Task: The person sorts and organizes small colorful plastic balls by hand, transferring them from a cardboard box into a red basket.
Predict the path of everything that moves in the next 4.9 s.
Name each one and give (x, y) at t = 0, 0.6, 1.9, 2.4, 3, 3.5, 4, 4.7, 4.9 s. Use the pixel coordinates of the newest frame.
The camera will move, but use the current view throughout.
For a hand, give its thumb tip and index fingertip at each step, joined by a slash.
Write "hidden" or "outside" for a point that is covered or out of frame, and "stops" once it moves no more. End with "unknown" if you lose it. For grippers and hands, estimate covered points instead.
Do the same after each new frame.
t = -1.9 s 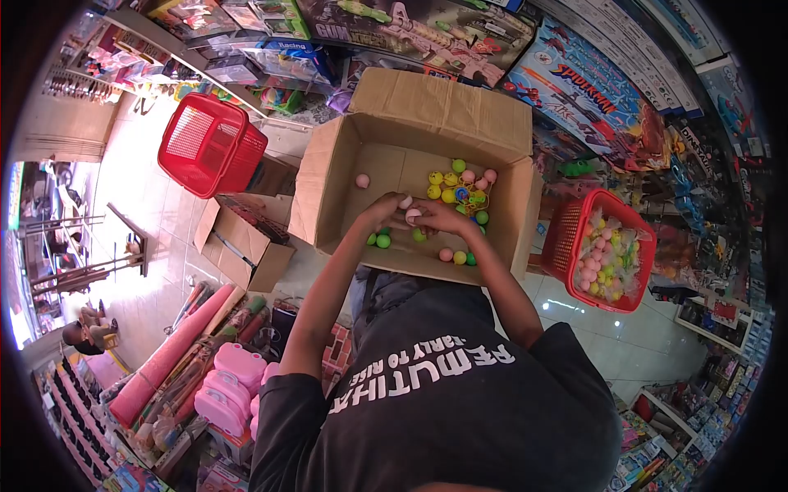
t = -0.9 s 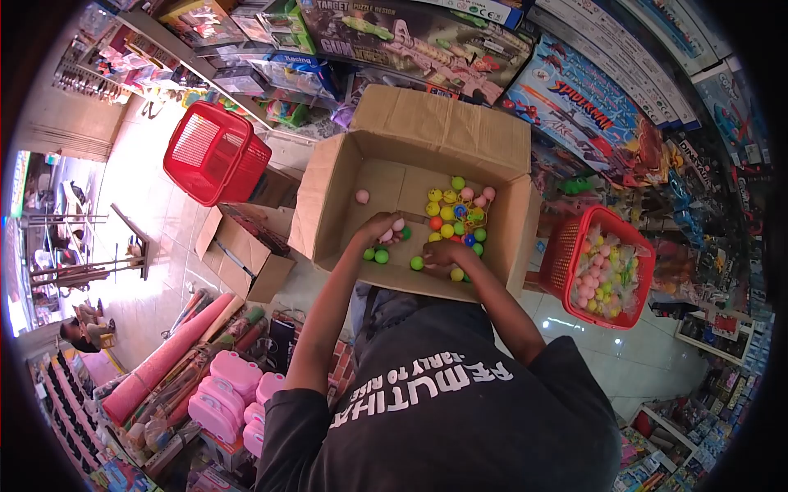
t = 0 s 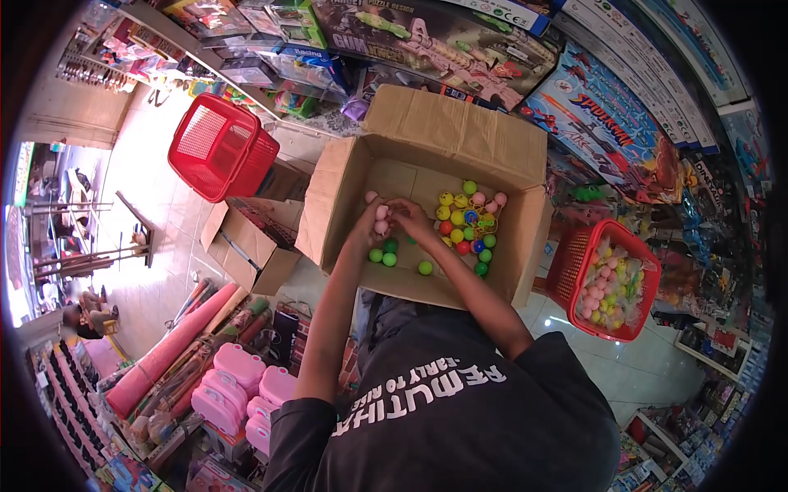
pink ball: (382, 213) (370, 212) (485, 298) (551, 365) (591, 338) (599, 272) (597, 270) (585, 292) (584, 290)
pink ball: (380, 228) (370, 227) (480, 318) (541, 378) (583, 351) (593, 290) (590, 289) hidden hidden
pink ball: hidden hidden (495, 308) (550, 370) (587, 344) (598, 282) (593, 281) hidden hidden
pink ball: (371, 197) (372, 198) (508, 294) (565, 365) (618, 341) (609, 293) (583, 310) stops
left hand: (384, 197)/(390, 206) (370, 195)/(372, 201) (496, 284)/(513, 284) (564, 357)/(569, 362) (600, 331)/(599, 339) (602, 258)/(605, 269) (601, 261)/(601, 269) (586, 301)/(585, 287) (582, 299)/(582, 286)
right hand: (390, 217)/(387, 203) (376, 207)/(374, 190) (525, 323)/(532, 314) (565, 376)/(579, 364) (614, 347)/(621, 335) (607, 301)/(611, 289) (587, 317)/(587, 308) (602, 304)/(601, 300) (598, 305)/(599, 299)

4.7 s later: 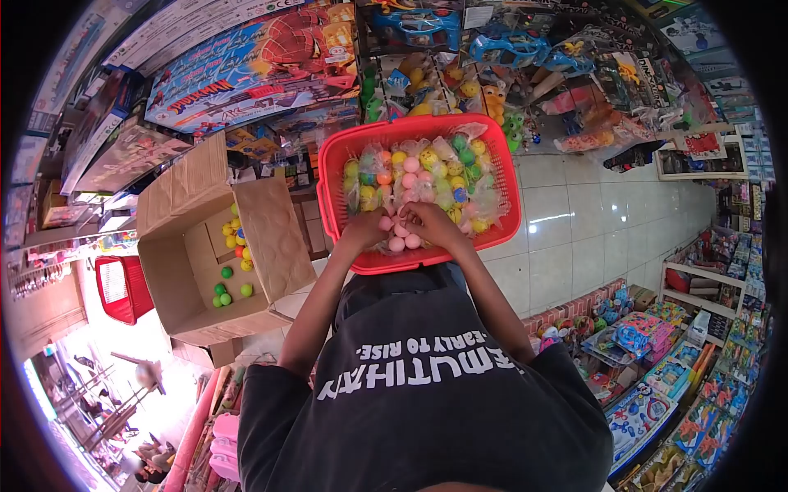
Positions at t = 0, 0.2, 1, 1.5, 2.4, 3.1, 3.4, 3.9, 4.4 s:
left hand: (390, 233)/(383, 217) (387, 232)/(383, 217) (391, 206)/(384, 193) (394, 212)/(394, 196) (386, 180)/(384, 171) (396, 194)/(396, 179) (390, 192)/(386, 176) (393, 287)/(400, 281) (362, 335)/(359, 333)
right hand: (405, 226)/(405, 219) (405, 228)/(405, 220) (407, 227)/(406, 218) (409, 227)/(408, 214) (410, 223)/(407, 212) (410, 220)/(408, 210) (413, 223)/(412, 215) (445, 277)/(440, 275) (427, 302)/(431, 301)

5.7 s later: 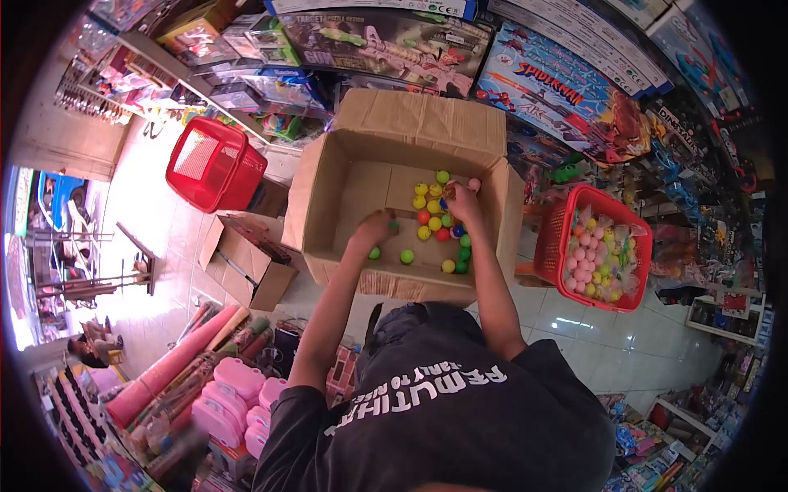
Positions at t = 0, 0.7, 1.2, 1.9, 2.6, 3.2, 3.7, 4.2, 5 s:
dark green ball: (393, 228) (400, 234) (389, 215) (387, 210) (396, 204) (405, 230) (405, 243) (406, 256) (414, 237)
lime green ball: (442, 177) (442, 177) (442, 177) (420, 179) (395, 199) (392, 228) (393, 238) (393, 247) (403, 241)
light green ball: hidden hidden hidden hidden hidden (463, 226) hidden hidden (426, 233)
light green ball: hidden hidden hidden hidden hidden hidden (451, 251) (451, 251) (436, 247)
left hand: (397, 232)/(392, 218) (400, 230)/(394, 214) (394, 205)/(380, 200) (394, 195)/(386, 197) (391, 186)/(404, 194) (407, 210)/(408, 219) (425, 240)/(421, 245) (418, 236)/(410, 245) (414, 220)/(420, 228)
right hand: (444, 197)/(446, 190) (440, 187)/(444, 181) (437, 177)/(437, 183) (414, 185)/(426, 182) (392, 205)/(401, 189) (451, 224)/(457, 222) (439, 238)/(443, 224) (436, 246)/(436, 235) (422, 239)/(421, 231)

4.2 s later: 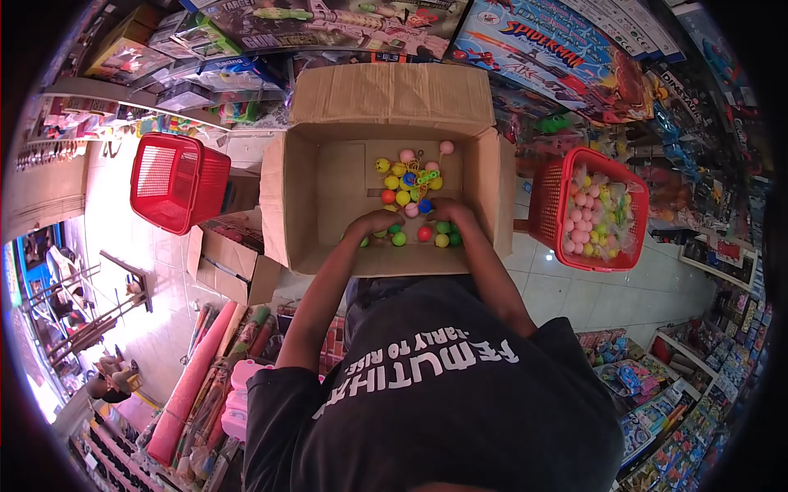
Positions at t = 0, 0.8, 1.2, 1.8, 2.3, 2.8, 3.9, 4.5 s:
dark green ball: (394, 229) (400, 214) (405, 208) (492, 252) (570, 284) (595, 245) (577, 197) (568, 194)
lime green ball: (380, 232) (391, 227) (403, 228) (479, 276) (558, 299) (580, 261) hidden hidden
light green ball: hidden (414, 216) (422, 217) (523, 268) (585, 294) (617, 271) (585, 188) (583, 176)
light green ball: (443, 228) (427, 229) (424, 239) (512, 288) (576, 307) (609, 284) hidden hidden
left hand: (405, 218)/(398, 226) (399, 203)/(406, 209) (401, 199)/(412, 199) (491, 245)/(499, 248) (578, 284)/(572, 279) (602, 252)/(593, 237) (580, 205)/(577, 190) (570, 202)/(565, 187)
right hand: (425, 222)/(424, 208) (412, 224)/(409, 213) (416, 231)/(420, 209) (527, 277)/(523, 258) (589, 303)/(583, 288) (621, 279)/(620, 267) (590, 193)/(592, 183) (582, 183)/(586, 169)

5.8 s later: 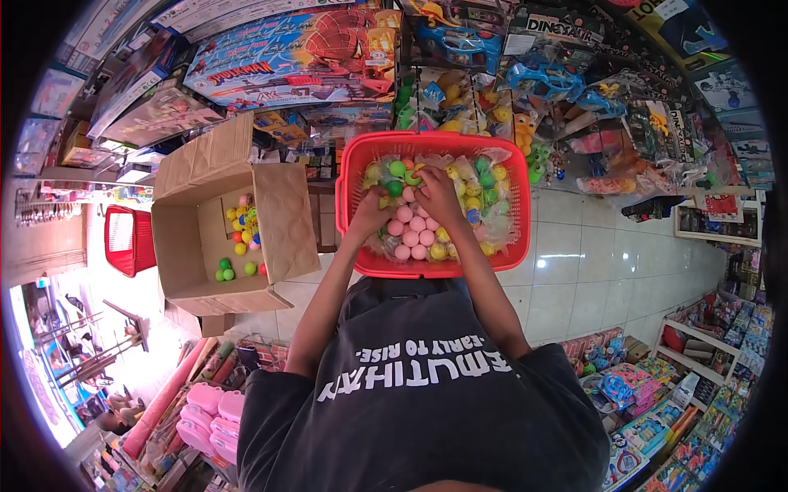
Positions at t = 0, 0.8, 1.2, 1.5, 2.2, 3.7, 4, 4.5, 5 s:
dark green ball: hidden hidden hidden hidden hidden (290, 262) (290, 262) (290, 262) (267, 260)
left hand: (391, 207)/(383, 191) (394, 209)/(388, 195) (384, 213)/(380, 197) (379, 270)/(384, 264) (353, 346)/(350, 346) (226, 261)/(229, 251) (230, 265)/(235, 256) (226, 243)/(236, 253) (224, 242)/(230, 252)
right hand: (416, 189)/(418, 176) (418, 201)/(418, 191) (426, 213)/(427, 202) (444, 273)/(443, 263) (421, 300)/(424, 298) (274, 256)/(280, 246) (292, 256)/(295, 248) (233, 254)/(244, 250) (260, 259)/(272, 249)

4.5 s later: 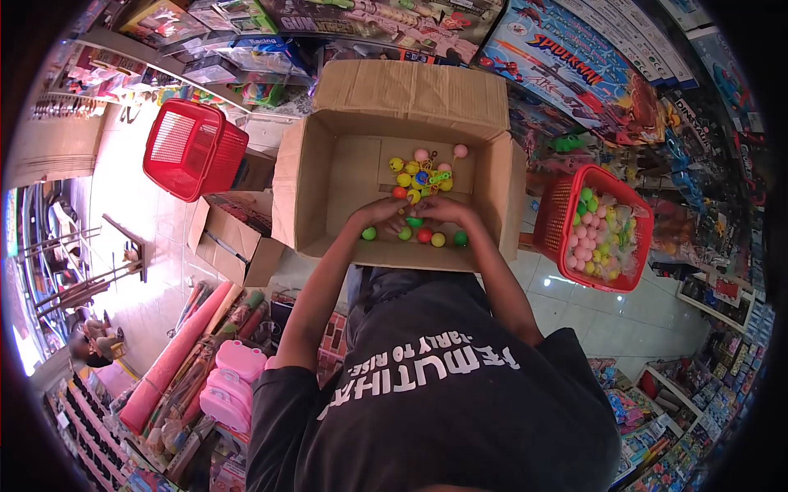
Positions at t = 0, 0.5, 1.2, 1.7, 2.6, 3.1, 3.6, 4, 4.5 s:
dark green ball: (412, 221) (381, 208) (400, 204) (392, 206) (396, 207) (388, 198) (361, 190) (369, 194) (458, 232)
dark green ball: (461, 237) (441, 230) (409, 217) (383, 217) (389, 219) (391, 212) (368, 205) (381, 208) hidden
red ball: (424, 235) (424, 235) (424, 235) (427, 236) (413, 232) (378, 209) (352, 204) (363, 213) (449, 261)
yellow ball: (438, 239) (438, 239) (438, 239) (438, 239) (438, 239) (438, 239) (411, 239) (414, 217) (469, 257)
left hand: (411, 201)/(409, 214) (388, 195)/(381, 208) (402, 192)/(407, 202) (397, 193)/(402, 204) (401, 195)/(405, 206) (390, 188)/(399, 195) (360, 181)/(371, 184) (363, 180)/(383, 187) (454, 217)/(474, 231)
right hand: (413, 215)/(415, 212) (426, 228)/(436, 219) (405, 210)/(410, 213) (431, 245)/(429, 228) (416, 245)/(414, 234) (404, 218)/(406, 208) (414, 248)/(405, 234) (411, 217)/(415, 214) (459, 269)/(477, 241)

